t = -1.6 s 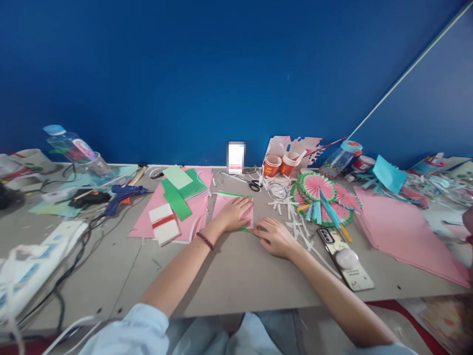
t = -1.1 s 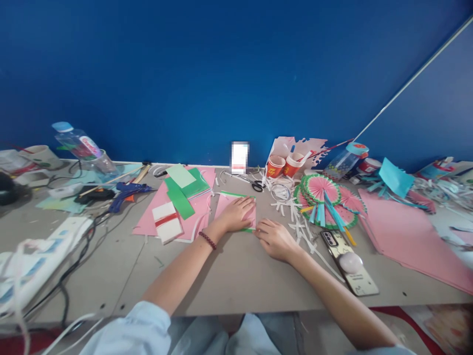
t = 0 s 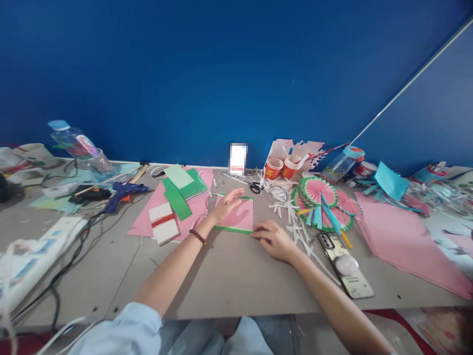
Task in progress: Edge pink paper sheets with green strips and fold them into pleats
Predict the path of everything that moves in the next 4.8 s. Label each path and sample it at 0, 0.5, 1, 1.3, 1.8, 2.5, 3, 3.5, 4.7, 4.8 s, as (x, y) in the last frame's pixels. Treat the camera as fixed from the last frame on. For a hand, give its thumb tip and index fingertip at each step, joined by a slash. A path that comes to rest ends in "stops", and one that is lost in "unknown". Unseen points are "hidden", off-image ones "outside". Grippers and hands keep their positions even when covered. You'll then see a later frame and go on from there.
pink paper sheet with green edge strips: (233, 213) (233, 213) (237, 222) (234, 235) (231, 218) (233, 211) (246, 235) (241, 245) (242, 250) (242, 250)
left hand: (240, 200)/(244, 190) (222, 195)/(225, 188) (235, 204)/(237, 199) (235, 207)/(236, 199) (211, 195)/(211, 192) (204, 199)/(202, 194) (236, 222)/(242, 209) (243, 227)/(249, 213) (244, 228)/(250, 224) (245, 228)/(251, 226)
right hand: (263, 237)/(251, 239) (264, 236)/(254, 237) (261, 231)/(255, 228) (264, 225)/(260, 217) (255, 212)/(253, 208) (258, 211)/(263, 199) (262, 214)/(262, 207) (254, 226)/(254, 215) (253, 226)/(250, 219) (253, 225)/(249, 221)

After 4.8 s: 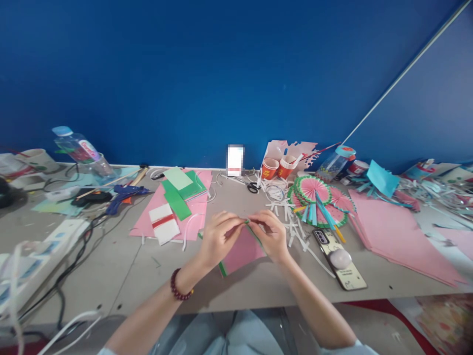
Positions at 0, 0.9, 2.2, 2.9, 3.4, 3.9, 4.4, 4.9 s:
pink paper sheet with green edge strips: (240, 247) (240, 246) (245, 246) (249, 234) (245, 233) (240, 236) (240, 239) (242, 234)
left hand: (242, 225)/(248, 223) (242, 225)/(247, 223) (239, 223)/(241, 223) (230, 218)/(227, 212) (227, 213)/(225, 213) (224, 212)/(223, 214) (230, 216)/(229, 220) (227, 213)/(227, 212)
right hand: (250, 223)/(246, 218) (255, 219)/(251, 218) (255, 212)/(258, 221) (263, 206)/(266, 215) (262, 207)/(264, 214) (257, 211)/(258, 214) (254, 213)/(256, 217) (258, 210)/(259, 215)

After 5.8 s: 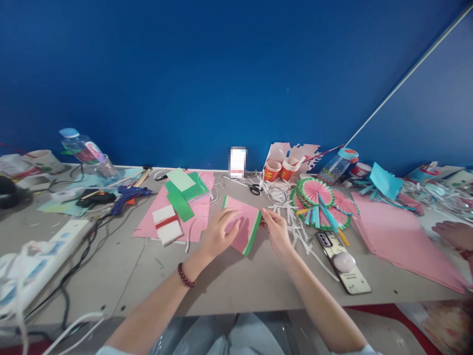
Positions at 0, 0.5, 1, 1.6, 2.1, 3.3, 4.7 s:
pink paper sheet with green edge strips: (239, 224) (236, 212) (238, 215) (241, 217) (241, 215) (235, 210) (235, 212)
left hand: (236, 221)/(241, 212) (244, 229)/(243, 212) (239, 221)/(239, 214) (227, 212)/(231, 212) (225, 208)/(226, 209) (234, 224)/(236, 226) (232, 225)/(232, 226)
right hand: (262, 211)/(255, 214) (254, 222)/(244, 214) (247, 228)/(239, 215) (269, 205)/(264, 202) (263, 212)/(261, 211) (256, 222)/(252, 225) (258, 223)/(253, 224)

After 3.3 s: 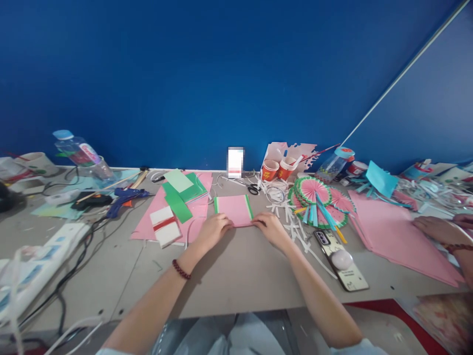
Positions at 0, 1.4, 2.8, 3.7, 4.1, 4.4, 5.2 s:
left hand: (233, 224)/(235, 226) (230, 225)/(231, 226) (230, 224)/(229, 227) (226, 222)/(227, 224) (221, 225)/(222, 227) stops
right hand: (255, 222)/(250, 224) (256, 223)/(252, 223) (257, 223)/(252, 224) (257, 235)/(251, 235) (255, 235)/(251, 233) (256, 235)/(251, 233) (256, 235)/(249, 229)

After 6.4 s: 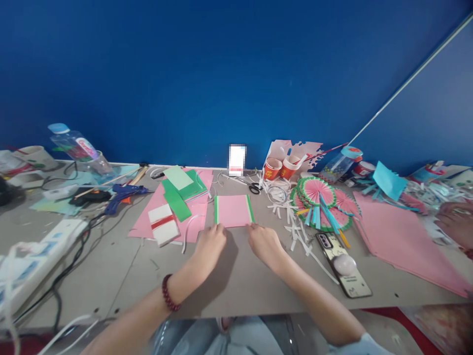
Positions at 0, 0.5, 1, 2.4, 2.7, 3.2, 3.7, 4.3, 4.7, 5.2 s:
pink paper sheet with green edge strips: (234, 211) (234, 211) (234, 211) (234, 210) (234, 211) (234, 211) (233, 209) (231, 206) (248, 209) (245, 211)
left hand: (214, 240)/(222, 237) (224, 245)/(228, 228) (227, 245)/(231, 229) (230, 245)/(229, 231) (229, 246)/(229, 233) (218, 233)/(225, 233) (221, 224)/(223, 229) (242, 236)/(245, 225) (231, 231)/(244, 224) (226, 227)/(239, 221)
right hand: (255, 235)/(248, 228) (254, 240)/(246, 226) (253, 239)/(245, 227) (246, 243)/(242, 226) (252, 240)/(247, 228) (260, 229)/(250, 223) (254, 227)/(247, 222) (249, 227)/(245, 226) (249, 229)/(244, 228) (270, 216)/(262, 210)

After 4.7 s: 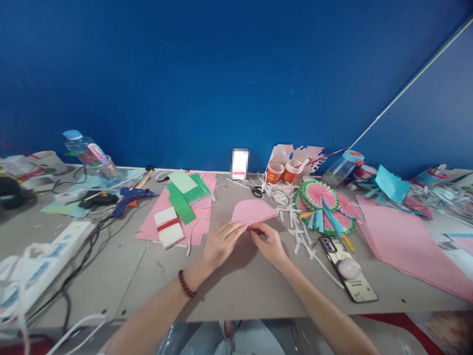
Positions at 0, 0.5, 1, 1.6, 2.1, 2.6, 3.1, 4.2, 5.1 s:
pink paper sheet with green edge strips: (251, 212) (249, 214) (246, 207) (241, 212) stops
left hand: (235, 234)/(248, 227) (231, 230)/(243, 224) (226, 224)/(235, 220) (231, 229)/(239, 226) (227, 224)/(233, 226) (231, 220)/(235, 223) stops
right hand: (253, 232)/(247, 231) (273, 219)/(265, 213) (273, 219)/(265, 214) (261, 229)/(254, 229) (262, 227)/(256, 229) (263, 222)/(257, 223) stops

